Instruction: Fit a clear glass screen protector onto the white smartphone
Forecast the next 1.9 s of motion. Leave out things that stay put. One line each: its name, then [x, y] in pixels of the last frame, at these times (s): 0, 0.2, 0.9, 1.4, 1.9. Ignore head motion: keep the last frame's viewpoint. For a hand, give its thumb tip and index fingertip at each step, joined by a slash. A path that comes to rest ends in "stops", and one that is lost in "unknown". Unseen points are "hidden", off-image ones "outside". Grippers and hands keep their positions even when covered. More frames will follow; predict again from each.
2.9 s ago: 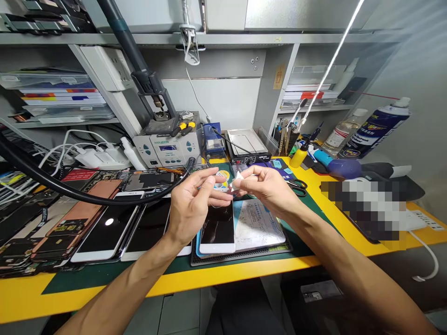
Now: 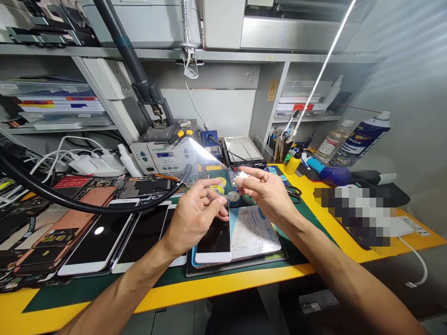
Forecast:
clear glass screen protector: [207, 169] [207, 170] [221, 178] [219, 201] [218, 235]
left hand: [229, 198]/[223, 184] [229, 199]/[223, 184] [233, 219]/[236, 204] [220, 190]/[222, 196] [227, 213]/[226, 224]
right hand: [238, 179]/[238, 169] [243, 174]/[243, 167] [246, 173]/[244, 170] [240, 184]/[240, 176] [251, 168]/[243, 176]

